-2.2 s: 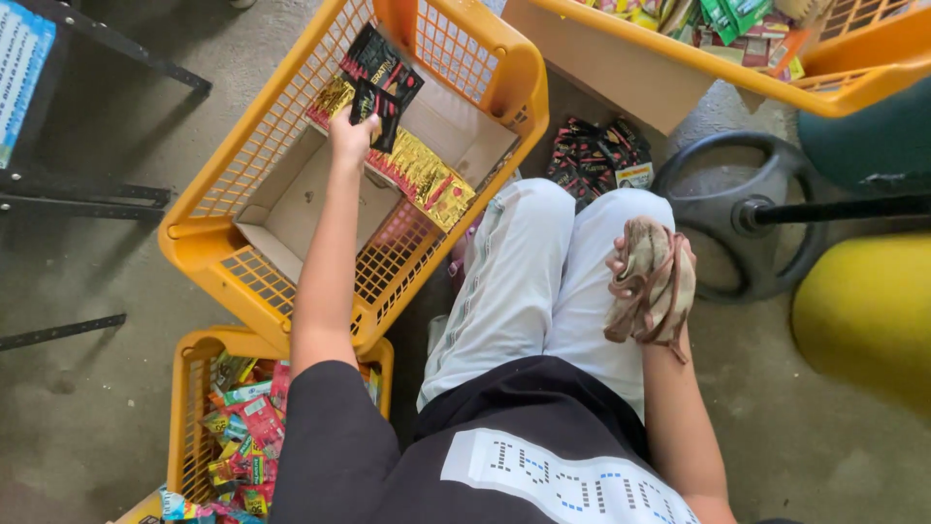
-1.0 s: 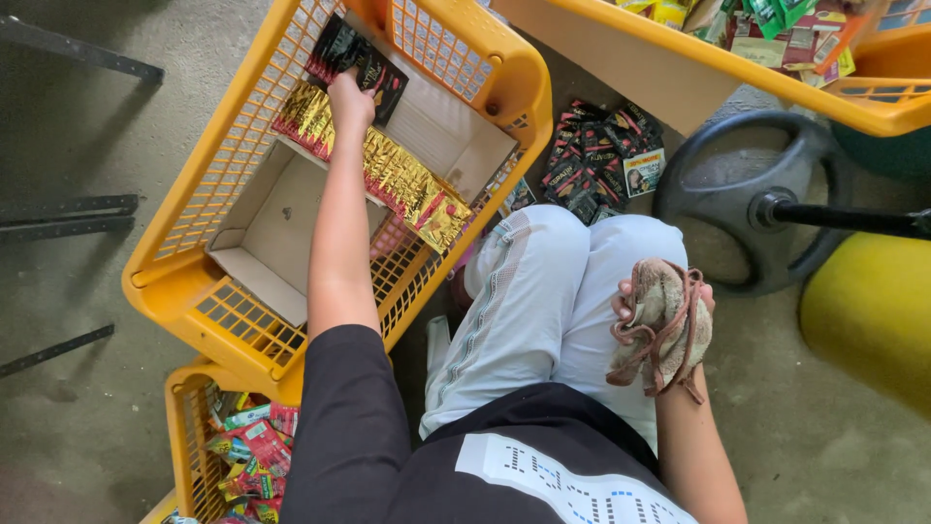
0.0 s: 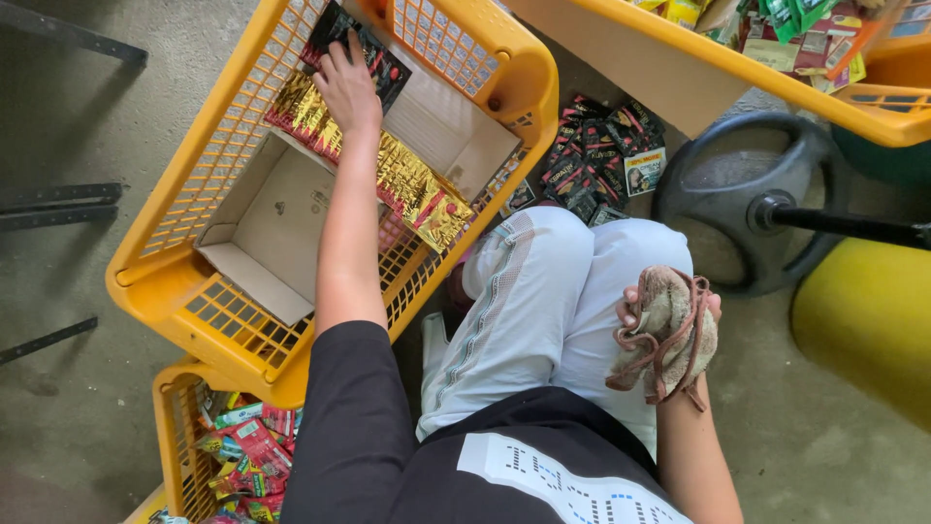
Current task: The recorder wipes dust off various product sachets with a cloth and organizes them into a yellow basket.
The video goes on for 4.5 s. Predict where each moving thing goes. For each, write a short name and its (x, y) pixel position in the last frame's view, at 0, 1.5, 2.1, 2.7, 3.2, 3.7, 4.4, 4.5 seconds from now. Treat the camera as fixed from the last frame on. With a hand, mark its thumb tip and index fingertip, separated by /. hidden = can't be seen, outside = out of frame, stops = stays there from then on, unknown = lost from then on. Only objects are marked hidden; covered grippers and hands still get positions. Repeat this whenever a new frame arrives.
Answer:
beige and brown cloth: (665, 333) (664, 337) (736, 323) (573, 198) (565, 194) (732, 248) (792, 432) (710, 439)
black Keratin sachet: (372, 73) (372, 70) (367, 71) (355, 50) stops
black Keratin sachet: hidden hidden hidden hidden hidden (701, 194) (683, 438) (653, 447)
left hand: (366, 85)/(346, 29) (376, 89)/(355, 48) (369, 90)/(349, 51) (419, 202)/(386, 171) (405, 227)/(386, 202) (525, 201)/(537, 178) (629, 448)/(700, 363) (607, 457)/(692, 362)
right hand: (720, 294)/(650, 280) (716, 300)/(646, 285) (813, 307)/(751, 270) (554, 176)/(557, 162) (555, 178)/(570, 177) (745, 217)/(733, 209) (777, 408)/(801, 417) (676, 416)/(732, 412)

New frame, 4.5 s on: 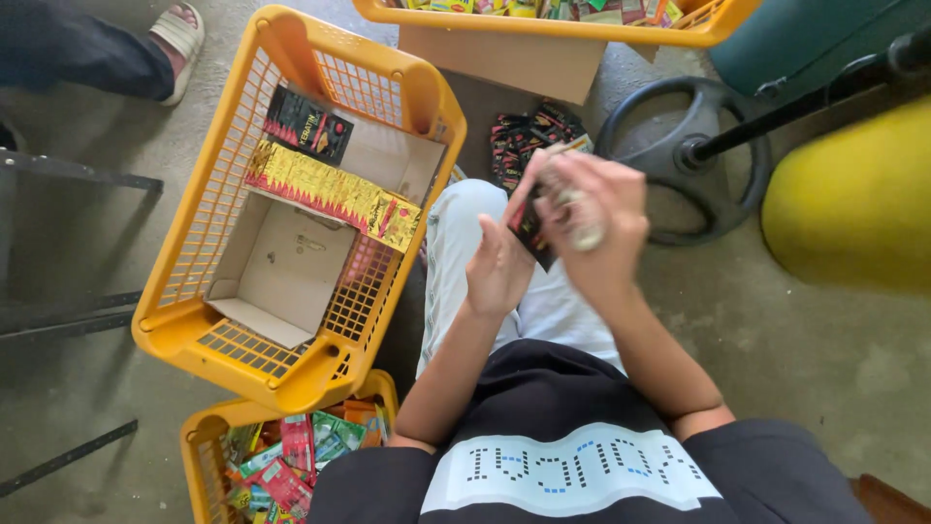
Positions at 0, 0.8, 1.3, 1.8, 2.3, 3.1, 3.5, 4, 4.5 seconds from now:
beige and brown cloth: (572, 207) (547, 227) (545, 202) (520, 220) (520, 220) (541, 250) (541, 253) (540, 247) (539, 257)
black Keratin sachet: (529, 226) (512, 229) (512, 222) (492, 214) (489, 208) (492, 202) (491, 193) (491, 192) (483, 190)
left hand: (476, 216)/(539, 159) (454, 226)/(516, 183) (477, 237)/(513, 174) (487, 236)/(494, 171) (489, 243)/(492, 170) (443, 209)/(483, 184) (413, 187)/(473, 146) (430, 189)/(470, 157) (418, 187)/(461, 163)
right hand: (545, 205)/(565, 166) (532, 226)/(533, 175) (531, 207)/(534, 152) (510, 230)/(511, 169) (508, 222)/(517, 161) (515, 250)/(502, 212) (507, 278)/(483, 243) (498, 281)/(476, 244) (509, 281)/(484, 257)

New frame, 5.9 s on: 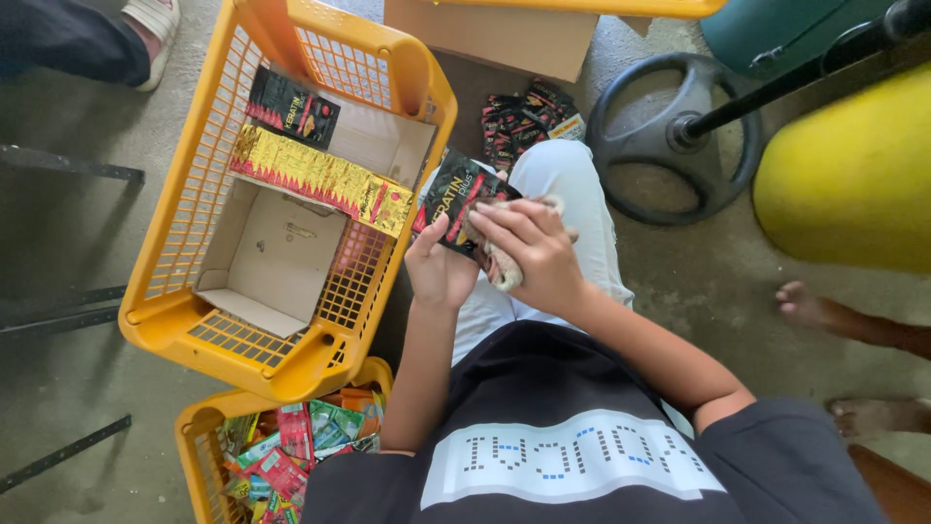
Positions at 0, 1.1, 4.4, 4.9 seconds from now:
beige and brown cloth: (509, 255) (536, 238) hidden hidden
black Keratin sachet: (464, 204) (480, 220) (442, 235) (514, 208)
left hand: (440, 219)/(468, 187) (490, 245)/(493, 200) (421, 249)/(422, 220) (509, 268)/(493, 238)
right hand: (486, 262)/(474, 217) (520, 232)/(514, 195) unknown

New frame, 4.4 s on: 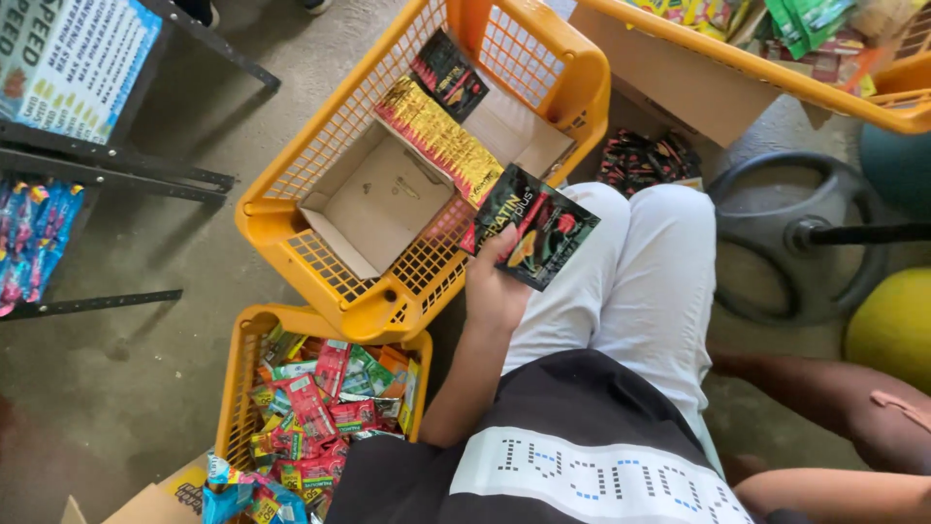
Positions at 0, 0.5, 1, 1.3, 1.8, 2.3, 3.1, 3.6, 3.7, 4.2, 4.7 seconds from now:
beige and brown cloth: hidden hidden hidden (580, 311) (612, 282) (659, 252) (658, 270) (720, 289) (731, 290) (610, 338) (565, 283)
black Keratin sachet: (532, 226) (613, 224) (566, 241) (640, 202) (579, 256) (593, 292) (653, 215) (720, 218) (763, 217) (546, 250) (503, 265)
left hand: (509, 231)/(518, 205) (586, 279)/(581, 245) (550, 259)/(566, 229) (578, 248)/(621, 232) (575, 288)/(606, 249) (593, 296)/(608, 292) (600, 266)/(566, 199) (657, 360)/(676, 299) (633, 336)/(642, 282) (534, 201)/(595, 192) (579, 236)/(626, 216)

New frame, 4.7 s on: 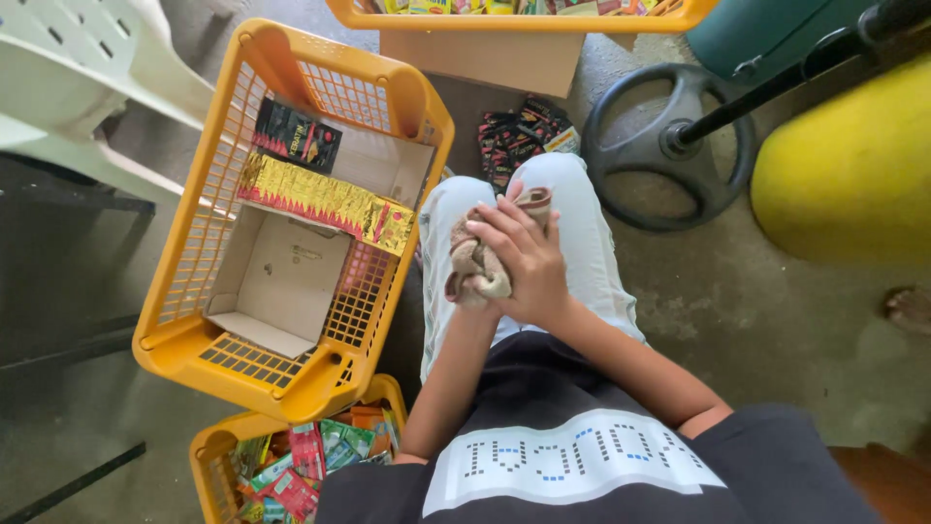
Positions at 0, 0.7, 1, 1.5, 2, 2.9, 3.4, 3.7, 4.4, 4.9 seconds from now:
beige and brown cloth: (483, 259) hidden hidden hidden (549, 241) (551, 200) (531, 257) (611, 189) (536, 280) (611, 231)
black Keratin sachet: (429, 265) (381, 306) (399, 293) (447, 256) (610, 187) (541, 278) (534, 264) (529, 255) (490, 251) (548, 272)
left hand: (485, 212)/(520, 179) (325, 285)/(368, 232) (344, 274)/(379, 223) (393, 230)/(436, 181) (573, 177)/(624, 162) (509, 250)/(539, 241) (490, 221)/(536, 194) (482, 218)/(530, 192) (444, 237)/(462, 208) (512, 273)/(546, 243)
right hand: (468, 279)/(476, 222) (522, 214)/(529, 204) (529, 210)/(540, 192) (564, 211)/(583, 180) (530, 239)/(546, 196) (548, 176)/(561, 160) (507, 276)/(517, 232) (640, 175)/(631, 164) (528, 305)/(538, 263) (589, 238)/(612, 204)

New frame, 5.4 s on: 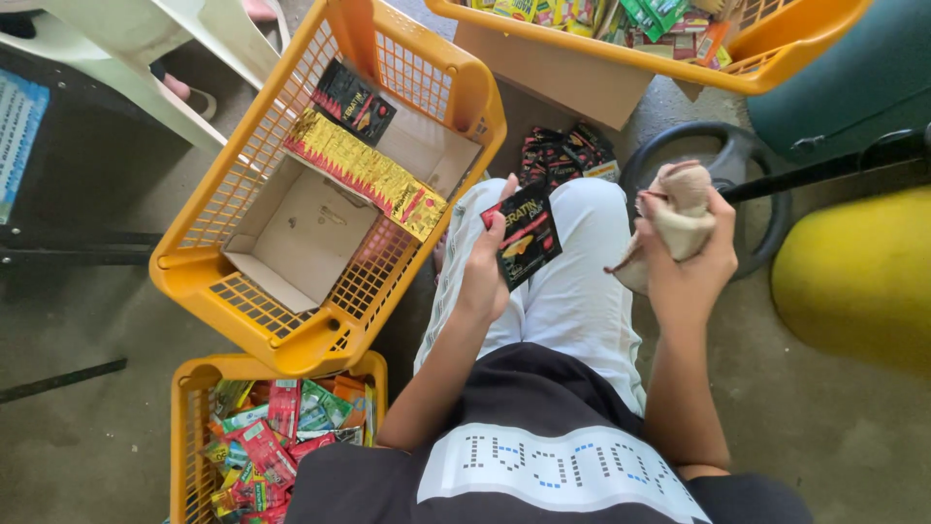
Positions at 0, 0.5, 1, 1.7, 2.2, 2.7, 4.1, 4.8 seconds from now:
beige and brown cloth: (675, 215) (573, 224) (588, 279) (618, 256) (628, 245) (586, 247) (580, 235) (582, 225)
black Keratin sachet: (522, 234) (543, 257) (509, 250) (446, 205) (383, 123) (372, 110) stops
left hand: (501, 213)/(522, 185) (545, 259)/(566, 231) (504, 242)/(506, 231) (424, 207)/(424, 199) (364, 126)/(360, 123) (360, 110)/(355, 110) (349, 120)/(349, 113) (350, 110)/(346, 104)
right hand: (644, 220)/(695, 191) (563, 235)/(584, 205) (614, 281)/(595, 194) (621, 244)/(610, 209) (654, 202)/(631, 188) (615, 222)/(579, 210) (597, 218)/(577, 210) (597, 205)/(577, 196)

